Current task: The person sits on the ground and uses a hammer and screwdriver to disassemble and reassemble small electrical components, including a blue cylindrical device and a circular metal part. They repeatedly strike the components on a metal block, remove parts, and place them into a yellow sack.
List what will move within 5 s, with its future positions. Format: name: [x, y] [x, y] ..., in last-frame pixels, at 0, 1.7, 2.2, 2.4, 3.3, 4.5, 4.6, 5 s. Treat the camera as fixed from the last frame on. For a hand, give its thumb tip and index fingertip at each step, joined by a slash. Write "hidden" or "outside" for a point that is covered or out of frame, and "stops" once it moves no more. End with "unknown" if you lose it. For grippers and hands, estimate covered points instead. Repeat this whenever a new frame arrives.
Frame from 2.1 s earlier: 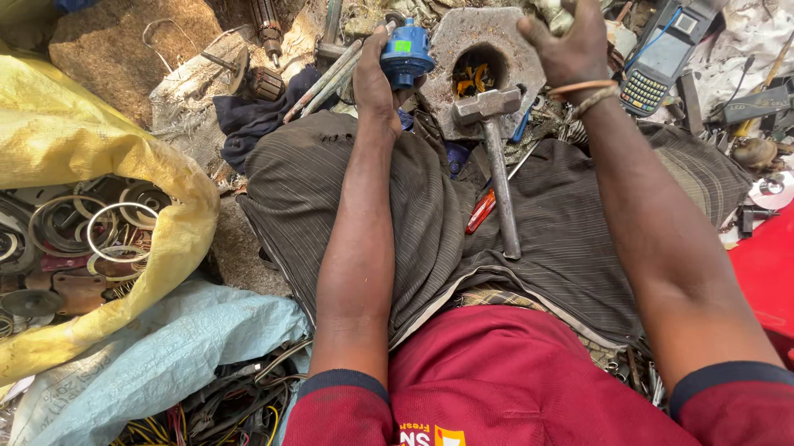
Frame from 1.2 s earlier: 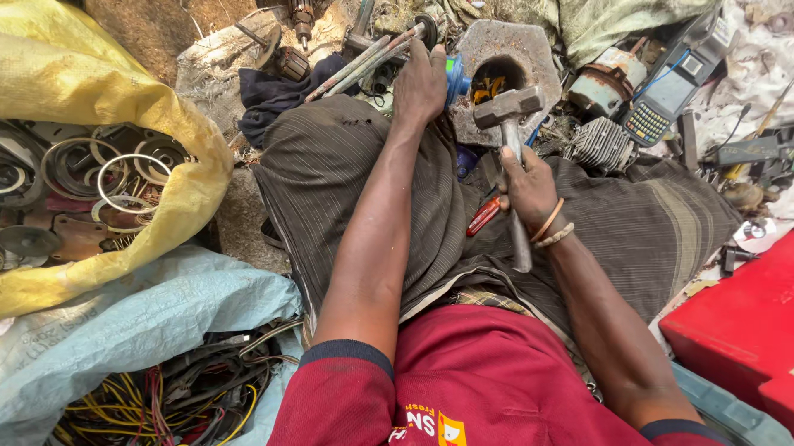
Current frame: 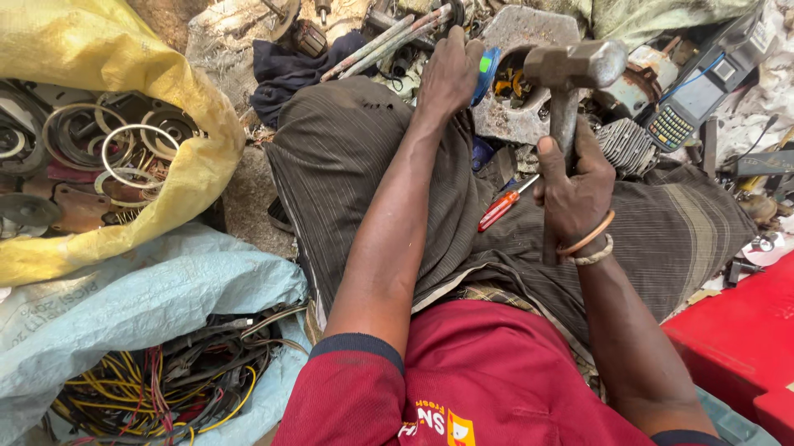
blue cylindrical plastic device: [485, 74] [408, 30] [421, 22] [404, 35] [435, 42] [469, 73] [470, 77] [477, 81]
steel hammer: [564, 114] [510, 182] [510, 182] [510, 182] [510, 182] [509, 173] [512, 168] [557, 121]
round metal and rubber disc: hidden [408, 27] [422, 20] [406, 33] [436, 40] hidden hidden hidden
left hand: [476, 34]/[471, 51] [361, 28]/[375, 11] [377, 5]/outside [368, 16]/[394, 6] [398, 7]/[418, 7] [476, 29]/[463, 45] [473, 33]/[456, 65] [468, 39]/[465, 61]
right hand: [542, 149]/[556, 124] outside [574, 193]/[568, 185] [603, 180]/[603, 178] [579, 123]/[580, 125] [501, 173]/[495, 174] [507, 168]/[495, 171] [535, 154]/[556, 121]

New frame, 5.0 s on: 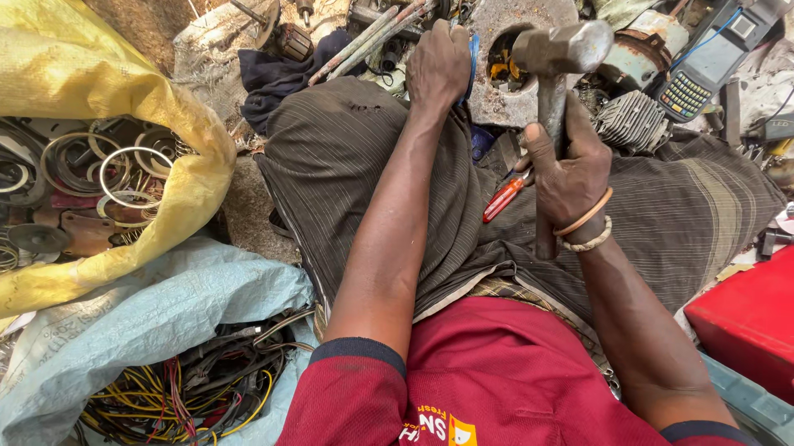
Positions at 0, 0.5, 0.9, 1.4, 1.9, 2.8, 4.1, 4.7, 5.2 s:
blue cylindrical plastic device: [471, 64] [480, 65] [483, 68] [478, 71] [479, 71] [503, 74] [478, 73] [481, 68] [484, 64]
steel hammer: [553, 99] [553, 67] [551, 81] [519, 100] [528, 105] [533, 222] [538, 104] [550, 103] [540, 181]
left hand: [458, 21]/[457, 45] [468, 15]/[466, 34] [473, 19]/[462, 44] [464, 32]/[455, 46] [459, 41]/[457, 68] [495, 45]/[489, 61] [453, 46]/[452, 67] [453, 41]/[455, 62] [469, 29]/[491, 49]
right hand: [533, 136]/[554, 99] [526, 100]/[569, 54] [522, 110]/[561, 65] [504, 122]/[533, 79] [512, 127]/[540, 91] [485, 93]/[515, 58] [516, 130]/[553, 92] [534, 135]/[563, 101] [541, 122]/[554, 94]

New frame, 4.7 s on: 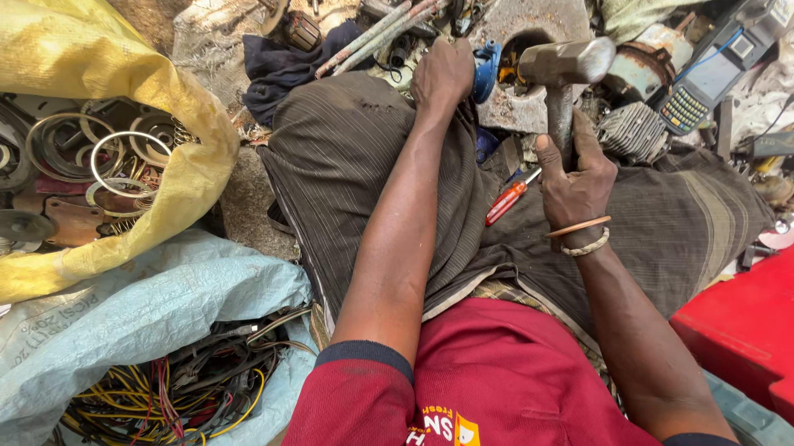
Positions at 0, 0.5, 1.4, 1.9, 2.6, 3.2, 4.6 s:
blue cylindrical plastic device: [485, 71] [491, 66] [517, 75] [509, 81] [472, 58] [473, 43] [474, 70]
steel hammer: [560, 109] [540, 179] stops
round metal and rubber disc: hidden [500, 67] hidden hidden hidden hidden [482, 71]
curved blue plastic fragment: hidden hidden hidden hidden [526, 95] [534, 129] [508, 116]
left hand: [459, 41]/[460, 62] [479, 31]/[499, 52] [528, 57]/[512, 50] [539, 65]/[526, 40] [485, 22]/[479, 13] [496, 35]/[489, 8] [471, 23]/[481, 14]
right hand: [539, 140]/[568, 108] [547, 128]/[561, 100] [517, 85]/[533, 59] [554, 70]/[525, 70] [517, 81]/[524, 75] [488, 115]/[524, 81] [492, 154]/[475, 120]

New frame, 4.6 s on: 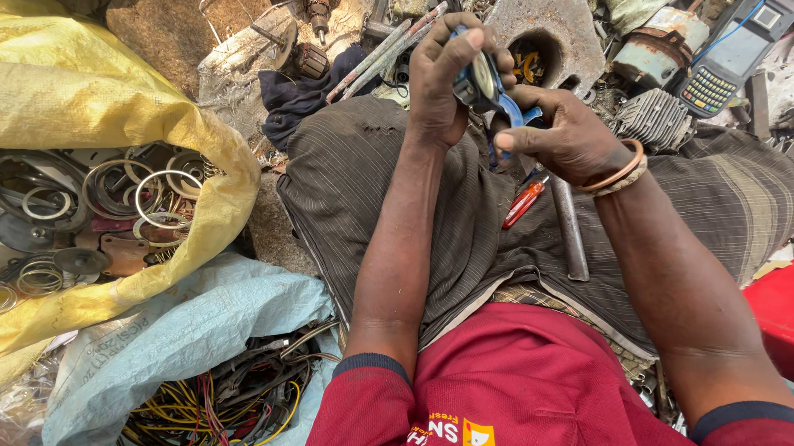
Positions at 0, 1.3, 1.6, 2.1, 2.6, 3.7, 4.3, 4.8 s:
blue cylindrical plastic device: [475, 77] [293, 35] [297, 18] [451, 75] [487, 78] [499, 75] [503, 95] [501, 99]
round metal and rubber disc: [483, 77] [319, 30] [323, 11] [462, 76] hidden hidden [509, 97] [504, 109]
left hand: [466, 33]/[477, 23] [246, 17]/[269, 13] outside [401, 5]/[460, 18] [482, 25]/[499, 36] [475, 35]/[501, 36] [490, 44]/[531, 47] [509, 65]/[519, 72]
right hand: [502, 156]/[483, 125] outside [391, 30]/[384, 16] [538, 102]/[538, 84] [495, 105]/[510, 75] [522, 76]/[534, 79] [509, 97]/[535, 67] [526, 88]/[519, 73]

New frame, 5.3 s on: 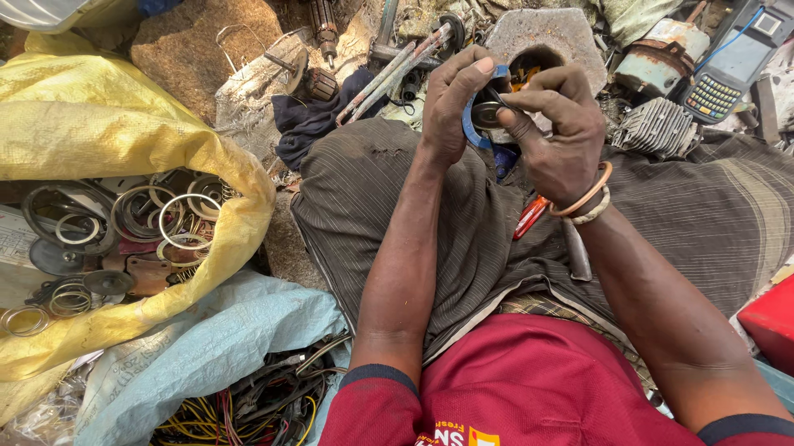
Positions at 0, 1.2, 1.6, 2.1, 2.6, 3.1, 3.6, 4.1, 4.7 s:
blue cylindrical plastic device: [483, 109] [492, 114] [495, 119] [496, 97] [498, 72] [503, 109] [517, 145] hidden hidden
round metal and rubber disc: [490, 114] [499, 123] [518, 99] [460, 76] [165, 287] stops
left hand: [483, 69]/[499, 82] [498, 72]/[503, 94] [494, 62]/[520, 88] [452, 18]/[487, 31] [468, 26]/[507, 29] [486, 68]/[529, 76] [328, 55]/[357, 39] [317, 63]/[342, 41] [325, 47]/[354, 32]
right hand: [494, 119]/[502, 100] [501, 119]/[504, 106] [533, 82]/[537, 69] [512, 75]/[517, 33] [583, 120]/[579, 105] [522, 102]/[516, 82] [514, 140]/[509, 122] unknown

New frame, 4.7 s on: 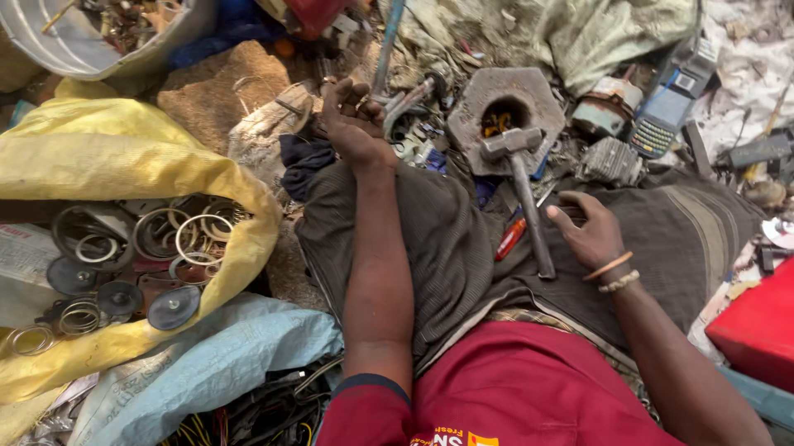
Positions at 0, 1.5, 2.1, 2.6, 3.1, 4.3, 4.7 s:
steel hammer: [521, 180] [522, 203] stops
small yellow plastic piece: [498, 124] [498, 124] [498, 124] [498, 124] [498, 124] [591, 131] [537, 135]
left hand: [326, 98]/[351, 86] [432, 189]/[428, 186] [449, 168]/[433, 171] [422, 100]/[426, 103] [469, 116]/[476, 129] [436, 100]/[446, 118] [431, 96]/[441, 111]
right hand: [549, 211]/[561, 195] [523, 268]/[518, 239] [546, 186]/[548, 170] [539, 171]/[552, 152] [534, 140]/[538, 132] [604, 129]/[597, 127] [570, 96]/[527, 116]

